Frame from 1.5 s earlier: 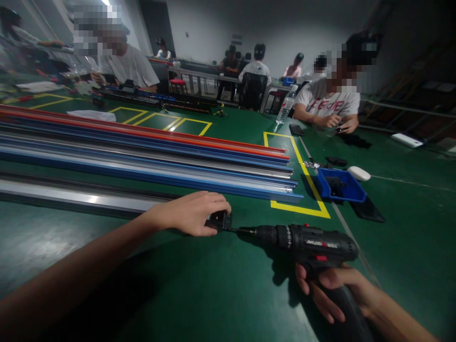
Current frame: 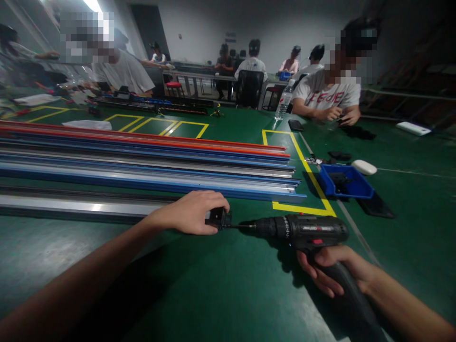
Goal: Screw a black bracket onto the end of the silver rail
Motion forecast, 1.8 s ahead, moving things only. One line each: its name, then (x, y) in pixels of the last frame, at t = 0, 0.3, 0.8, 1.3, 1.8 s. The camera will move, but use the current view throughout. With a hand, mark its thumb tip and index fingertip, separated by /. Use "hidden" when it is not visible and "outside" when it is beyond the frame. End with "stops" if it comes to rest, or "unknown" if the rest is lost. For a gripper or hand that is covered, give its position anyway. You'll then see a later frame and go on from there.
left hand: (215, 230)/(224, 215) (215, 229)/(225, 215) (216, 230)/(231, 204) (216, 230)/(230, 209) (216, 230)/(228, 209)
right hand: (319, 260)/(308, 269) (318, 260)/(305, 267) (318, 258)/(300, 262) stops

